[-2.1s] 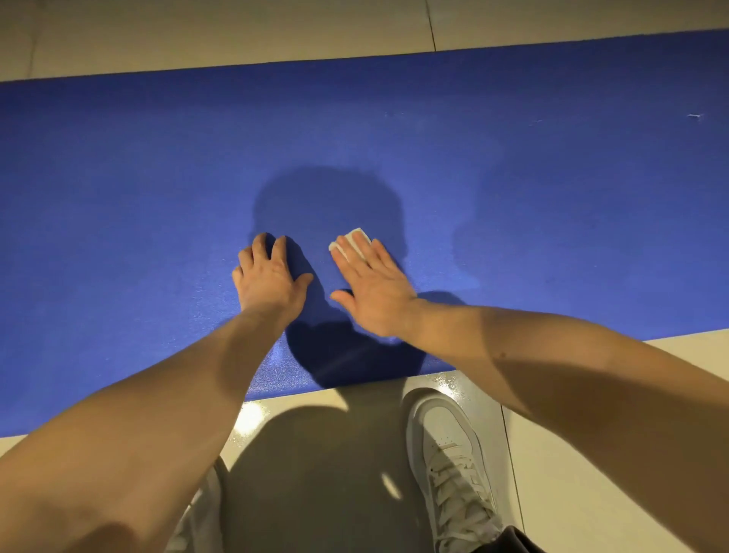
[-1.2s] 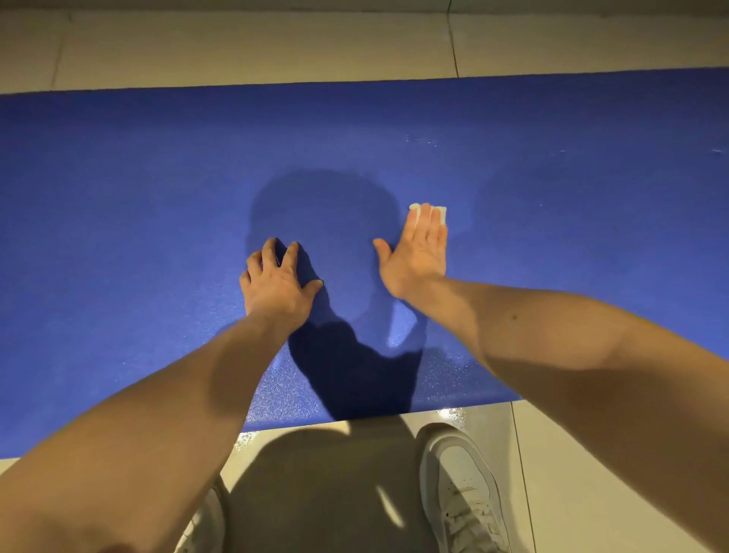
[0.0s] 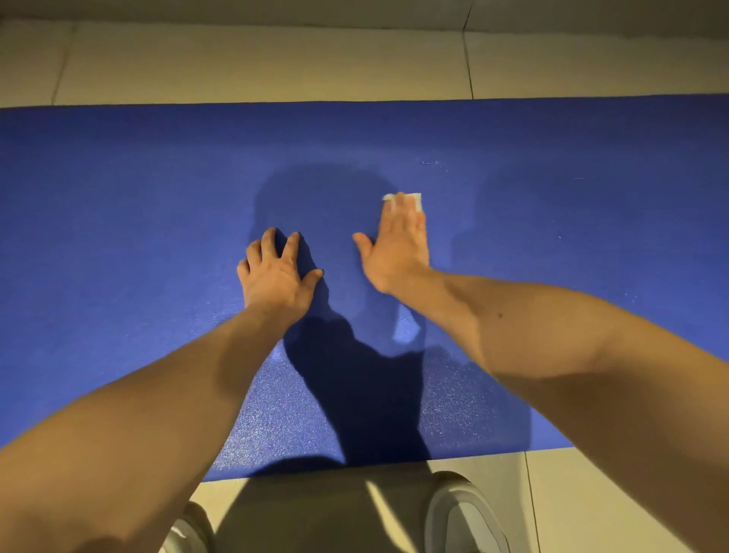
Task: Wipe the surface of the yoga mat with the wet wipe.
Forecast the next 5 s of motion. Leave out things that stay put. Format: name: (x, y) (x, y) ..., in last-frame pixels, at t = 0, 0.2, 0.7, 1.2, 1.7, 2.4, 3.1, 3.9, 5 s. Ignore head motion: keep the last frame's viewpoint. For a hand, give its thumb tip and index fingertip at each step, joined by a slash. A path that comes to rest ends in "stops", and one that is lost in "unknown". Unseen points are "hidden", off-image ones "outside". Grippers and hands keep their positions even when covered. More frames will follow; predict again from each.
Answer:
white wet wipe: (402, 204) (347, 208) (358, 189) (356, 164) (379, 143) (343, 124) (377, 118) (437, 103) (404, 176)
left hand: (316, 267)/(292, 232) (313, 257)/(288, 226) (315, 240)/(290, 210) (315, 224)/(288, 196) (315, 213)/(289, 184) (322, 207)/(296, 174) (324, 208)/(297, 173) (330, 212)/(303, 175) (342, 246)/(315, 208)
right hand: (359, 234)/(393, 199) (325, 251)/(338, 207) (327, 229)/(348, 186) (324, 197)/(350, 159) (340, 166)/(373, 137) (320, 160)/(334, 123) (351, 149)/(371, 115) (406, 124)/(434, 98) (384, 209)/(402, 171)

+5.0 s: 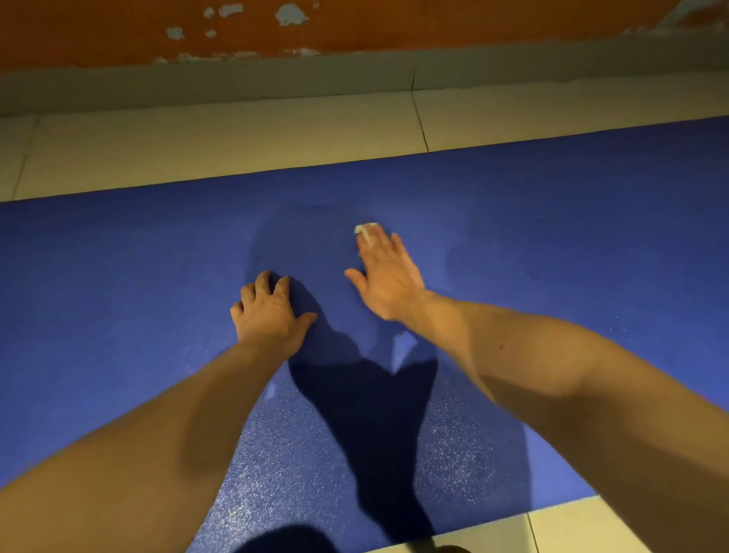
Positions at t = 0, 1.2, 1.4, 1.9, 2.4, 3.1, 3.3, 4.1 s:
white wet wipe: (368, 234) (359, 287) (427, 273) (408, 302) (363, 354) (403, 367) (474, 348) (430, 409)
left hand: (312, 311)/(282, 274) (312, 366)/(286, 320) (313, 371)/(285, 324) (318, 391)/(290, 343) (329, 409)/(297, 359) (340, 440)/(307, 386) (341, 450)/(309, 395) (352, 477)/(319, 420)
right hand: (352, 268)/(365, 228) (342, 328)/(355, 281) (392, 306)/(424, 268) (385, 345)/(403, 297) (345, 410)/(357, 353) (383, 421)/(399, 362) (435, 387)/(467, 342) (393, 469)/(422, 405)

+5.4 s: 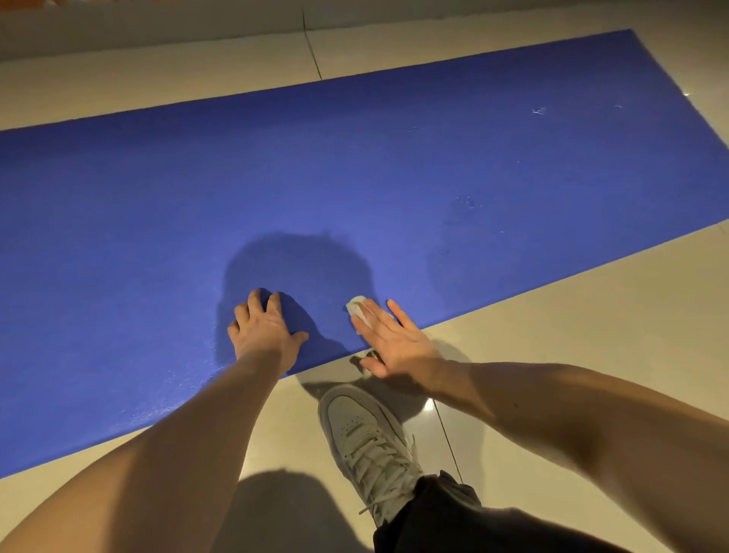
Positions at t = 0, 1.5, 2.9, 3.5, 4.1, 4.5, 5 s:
white wet wipe: (359, 309) (292, 292) (305, 255) (398, 234) (377, 292) (392, 254) (401, 226)
left hand: (304, 327)/(272, 290) (270, 288)/(267, 275) (271, 256)/(276, 247) (347, 266)/(343, 261) (351, 311)/(318, 275) stops
right hand: (362, 351)/(357, 310) (312, 289)/(309, 278) (312, 274)/(307, 252) (409, 236)/(394, 231) (391, 315)/(373, 288) (388, 292)/(379, 258) (395, 262)/(401, 226)

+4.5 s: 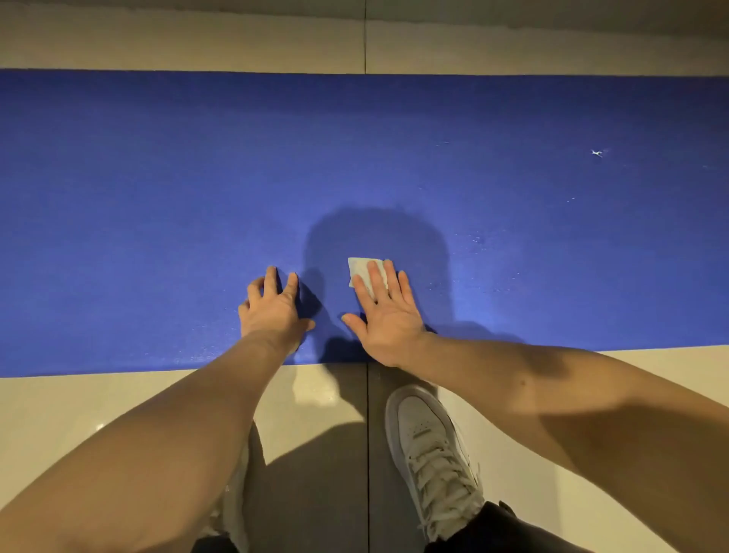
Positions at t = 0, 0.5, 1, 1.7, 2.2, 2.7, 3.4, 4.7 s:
white wet wipe: (368, 274) (391, 246) (341, 271) (401, 238) (354, 237) (321, 232) (337, 189) (357, 142)
left hand: (311, 320)/(290, 272) (310, 319)/(291, 271) (301, 307)/(283, 279) (303, 299)/(281, 270) (298, 283)/(276, 249) (288, 273)/(264, 240) (286, 245)/(261, 216) (280, 217)/(254, 184)
right hand: (347, 313)/(358, 273) (371, 283)/(392, 247) (334, 311)/(340, 269) (376, 275)/(399, 238) (348, 278)/(348, 233) (312, 276)/(321, 234) (328, 227)/(334, 187) (340, 177)/(356, 141)

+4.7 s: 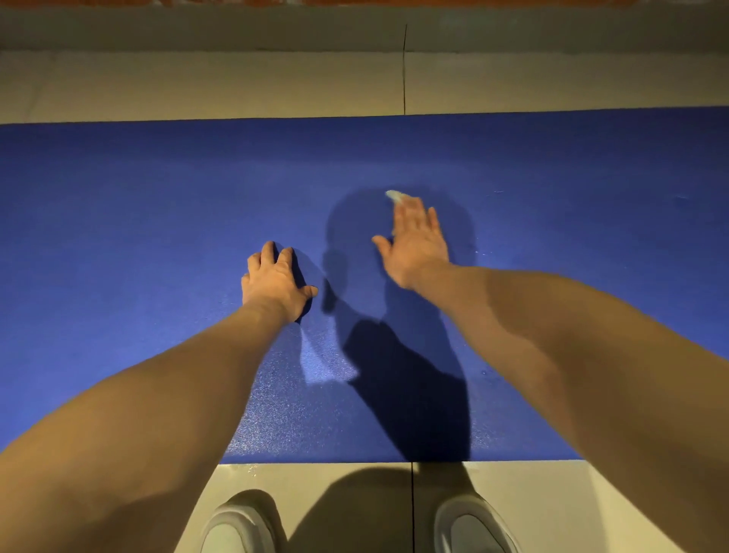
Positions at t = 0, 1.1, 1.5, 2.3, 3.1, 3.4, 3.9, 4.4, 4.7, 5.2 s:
white wet wipe: (400, 200) (350, 184) (345, 170) (328, 156) (397, 119) (398, 115) (426, 111) (393, 145) (393, 155) (422, 166)
left hand: (314, 285)/(286, 247) (313, 259)/(285, 229) (310, 249)/(284, 220) (317, 235)/(291, 203) (317, 235)/(293, 202) (318, 235)/(293, 203) (317, 235)/(291, 202) (316, 239)/(290, 207) (315, 252)/(289, 221) (324, 275)/(300, 240)
right hand: (380, 238)/(398, 197) (345, 222)/(351, 183) (324, 206)/(349, 174) (322, 191)/(334, 160) (374, 147)/(398, 122) (368, 140)/(395, 120) (406, 135)/(431, 115) (375, 176)/(394, 148) (365, 188)/(391, 163) (390, 200)/(423, 173)

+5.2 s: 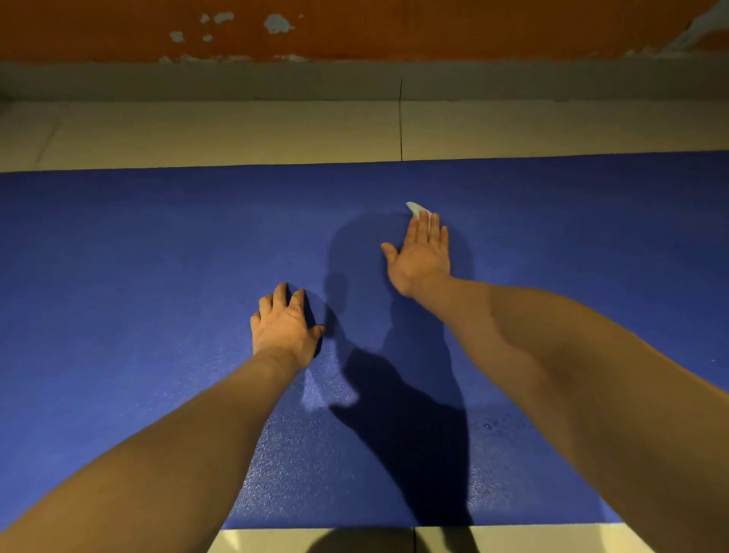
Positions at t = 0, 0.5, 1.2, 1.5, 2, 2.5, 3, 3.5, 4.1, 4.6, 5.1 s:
white wet wipe: (419, 212) (415, 239) (436, 264) (360, 310) (401, 321) (454, 326) (438, 358) (403, 389) (404, 417) (387, 446) (461, 437)
left hand: (322, 323)/(298, 286) (326, 342)/(301, 305) (320, 367)/(304, 328) (324, 369)/(308, 335) (324, 389)/(314, 352) (326, 405)/(318, 365) (333, 418)/(325, 376) (337, 434)/(330, 391) (347, 454)/(341, 408) (340, 485)/(336, 437) (341, 512)/(339, 461)
right hand: (388, 245)/(420, 218) (395, 281)/(417, 242) (409, 302)/(439, 265) (344, 360)/(360, 312) (368, 365)/(395, 322) (426, 367)/(453, 324) (423, 410)/(436, 357) (392, 445)/(404, 387) (398, 476)/(405, 414) (375, 509)/(387, 445) (423, 497)/(458, 438)

